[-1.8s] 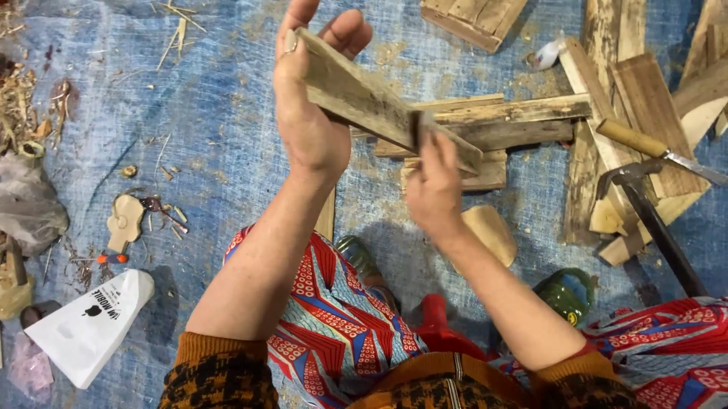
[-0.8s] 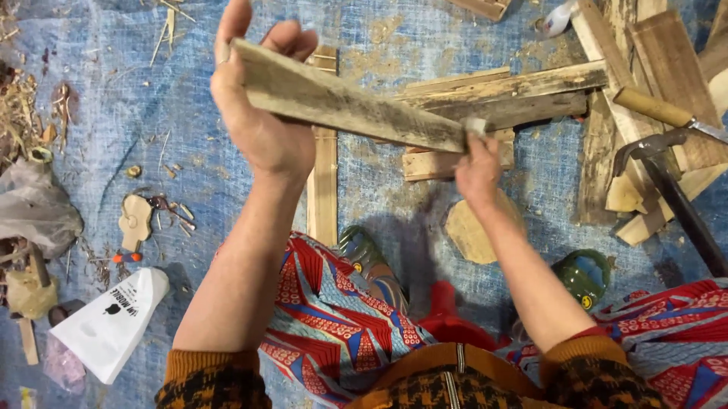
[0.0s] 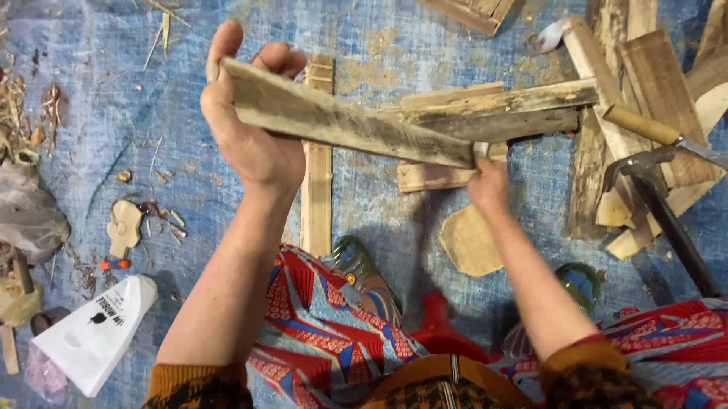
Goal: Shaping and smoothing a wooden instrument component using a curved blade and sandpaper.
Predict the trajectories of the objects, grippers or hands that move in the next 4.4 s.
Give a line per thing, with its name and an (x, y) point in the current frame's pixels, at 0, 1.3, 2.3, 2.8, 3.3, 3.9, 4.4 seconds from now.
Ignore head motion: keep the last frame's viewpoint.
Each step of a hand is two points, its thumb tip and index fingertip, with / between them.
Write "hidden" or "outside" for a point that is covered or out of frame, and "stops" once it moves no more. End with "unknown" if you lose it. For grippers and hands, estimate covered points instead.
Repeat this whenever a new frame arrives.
long weathered wooden slat: (355, 126) (350, 121) (353, 129) (370, 120) stops
small piece of sandpaper: (479, 152) (473, 148) (420, 139) (485, 123) (465, 116) (499, 133) (505, 142)
left hand: (219, 78)/(236, 31) (217, 77)/(233, 30) (217, 73)/(237, 35) (337, 77)/(292, 43) (283, 56)/(263, 90) (267, 65)/(249, 96) (264, 60)/(247, 93)
right hand: (478, 171)/(475, 155) (475, 174)/(475, 145) (425, 162)/(420, 144) (484, 151)/(488, 115) (461, 155)/(458, 112) (486, 158)/(489, 124) (491, 152)/(496, 128)

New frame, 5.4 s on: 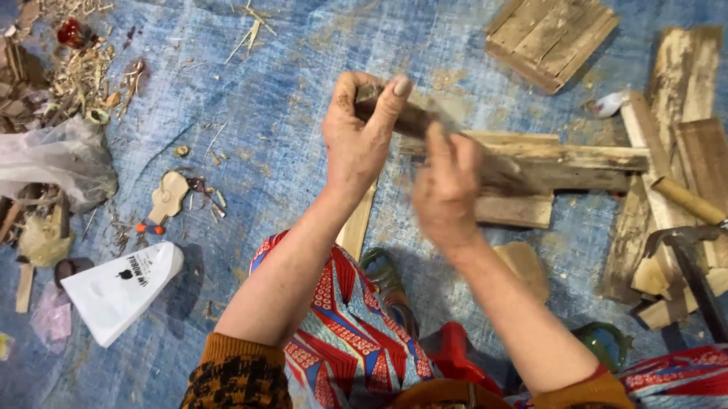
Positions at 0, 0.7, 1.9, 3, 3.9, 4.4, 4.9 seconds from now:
long weathered wooden slat: (423, 125) (488, 172) (491, 185) (465, 143) (468, 133) (463, 128) (490, 159)
small piece of sandpaper: (446, 115) (436, 90) (427, 92) (540, 185) (544, 191) (538, 179) (459, 112)
left hand: (399, 87)/(376, 108) (384, 86)/(400, 105) (390, 106)/(411, 118) (380, 87)/(407, 96) (363, 65)/(389, 76) (363, 69)/(387, 82) (383, 85)/(404, 92)
right hand: (439, 163)/(437, 124) (426, 139)/(429, 89) (427, 153)/(416, 102) (531, 207)/(540, 177) (533, 209)/(543, 182) (525, 203)/(537, 178) (431, 159)/(452, 110)

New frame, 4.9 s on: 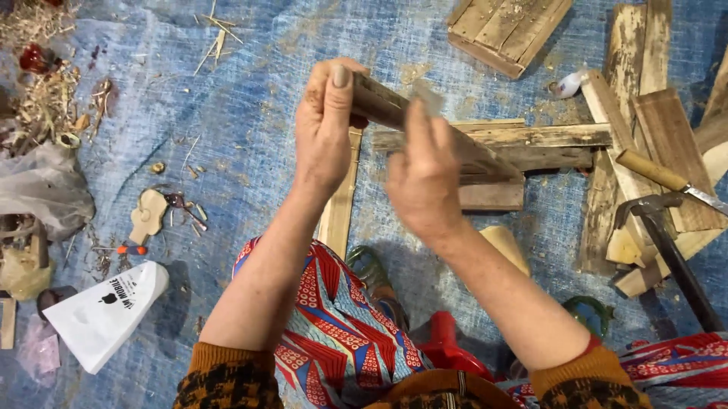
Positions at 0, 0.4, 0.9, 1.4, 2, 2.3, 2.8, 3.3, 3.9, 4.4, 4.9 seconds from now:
long weathered wooden slat: (453, 139) (394, 118) (429, 120) (430, 123) (438, 132) (447, 136) (418, 149) (413, 161) (417, 156) (423, 142) (414, 145)
small piece of sandpaper: (423, 98) (411, 88) (479, 140) (527, 180) (532, 184) (526, 153) (438, 134) (432, 139) (507, 169) (498, 159) (503, 161)
left hand: (342, 75)/(365, 81) (334, 91)/(369, 90) (329, 70)/(361, 73) (315, 61)/(332, 62) (404, 75)/(388, 30) (408, 103)/(408, 53) (383, 153)/(371, 123) (389, 174)/(381, 141) (368, 146)/(357, 116) (372, 132)/(358, 104) (380, 150)/(372, 120)
right hand: (403, 146)/(416, 96) (414, 144)/(413, 101) (475, 168)/(484, 129) (522, 191)/(519, 184) (531, 190)/(551, 185) (517, 173)/(520, 153) (430, 183)/(425, 153) (427, 186)/(420, 155) (487, 188)/(495, 159) (488, 187)/(492, 159) (494, 187)/(494, 162)

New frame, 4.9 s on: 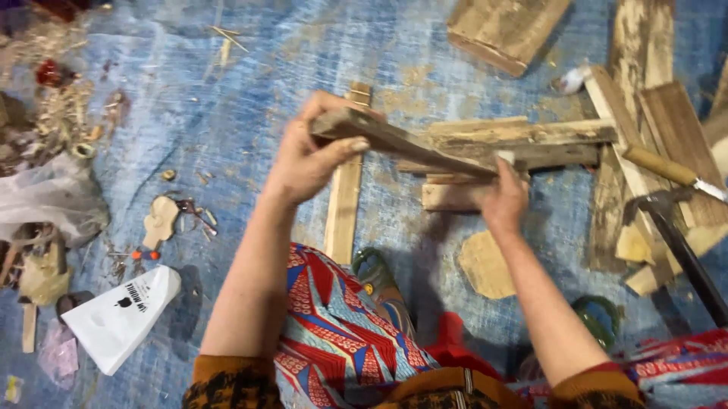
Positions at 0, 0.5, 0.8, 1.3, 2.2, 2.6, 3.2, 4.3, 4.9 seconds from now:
long weathered wooden slat: (407, 145) (375, 133) (376, 144) (411, 152) (409, 139) (405, 147) (403, 147) (359, 142) (398, 128)
small piece of sandpaper: (504, 160) (380, 98) (382, 109) (442, 135) (438, 127) (525, 165) (529, 171) (535, 240) (535, 240)
left hand: (375, 151)/(366, 122) (389, 162)/(379, 132) (394, 163)/(384, 131) (378, 153)/(369, 115) (367, 134)/(359, 108) (356, 131)/(353, 103) (347, 118)/(342, 91) (253, 52)/(305, 55) (364, 63)/(374, 64)
right hand: (495, 187)/(494, 162) (396, 162)/(378, 129) (400, 164)/(380, 131) (441, 171)/(438, 144) (440, 168)/(442, 138) (517, 182)/(518, 163) (529, 180)/(521, 166) (427, 227)/(424, 198) (422, 204)/(422, 192)

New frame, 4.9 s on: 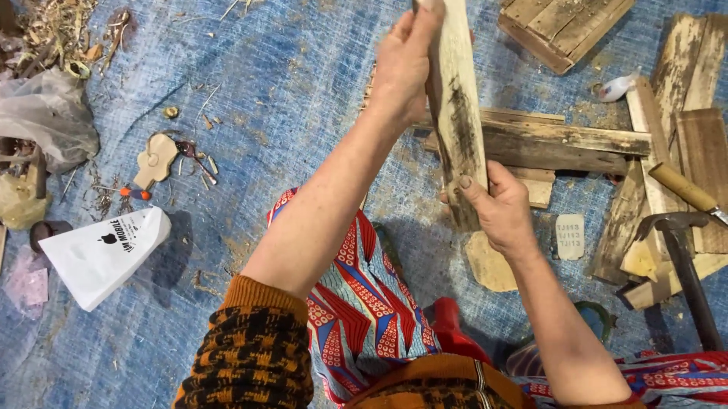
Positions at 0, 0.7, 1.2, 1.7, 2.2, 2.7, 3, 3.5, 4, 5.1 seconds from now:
long weathered wooden slat: (456, 97) (487, 85) (463, 100) (422, 108) (465, 108) (434, 109) (427, 105) (417, 91) (431, 68) (434, 164)
small piece of sandpaper: (570, 236) (570, 236) (570, 236) (570, 236) (570, 236) (570, 236) (570, 236) (554, 237) (573, 230) (522, 169)
left hand: (443, 14)/(446, 20) (470, 50)/(460, 47) (473, 62)/(465, 58) outside (482, 26)/(476, 22) outside/(414, 13) outside (392, 24)/outside (459, 64)/(445, 44) (473, 181)/(478, 166)
right hand: (462, 182)/(461, 170) (479, 176)/(490, 168) (471, 179)/(470, 179) (455, 210)/(444, 184) (458, 202)/(459, 176) (454, 204)/(450, 166) (463, 197)/(447, 184) (560, 204)/(567, 204) (566, 237)/(568, 236) (516, 197)/(511, 178)

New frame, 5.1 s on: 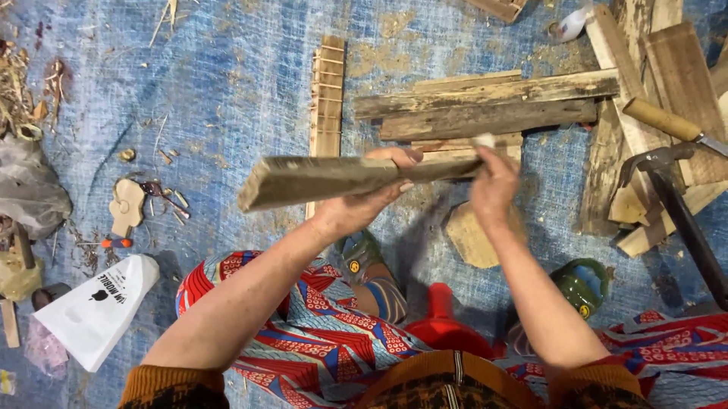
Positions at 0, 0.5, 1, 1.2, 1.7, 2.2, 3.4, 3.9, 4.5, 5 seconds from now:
long weathered wooden slat: (370, 174) (390, 158) (358, 127) (354, 111) (368, 150) (415, 154) (362, 86) (406, 91) (323, 132) (336, 143)
small piece of sandpaper: (482, 144) (525, 144) (569, 176) (571, 226) (571, 226) hidden (580, 192) (539, 151) (455, 131) (481, 145)
left hand: (415, 183)/(416, 166) (421, 165)/(417, 146) (399, 132)/(396, 104) (371, 102)/(366, 83) (349, 117)/(348, 111) (127, 104)/(132, 111) (401, 82)/(374, 70) (427, 68)/(416, 48) (265, 106)/(246, 89) (260, 132)/(242, 117)
right hand: (486, 171)/(477, 152) (526, 158)/(525, 141) (565, 185)/(567, 166) (529, 184)/(539, 167) (413, 201)/(413, 171) (466, 206)/(465, 189) (577, 198)/(579, 199) (550, 155)/(546, 157) (456, 154)/(452, 135) (470, 163)/(466, 144)

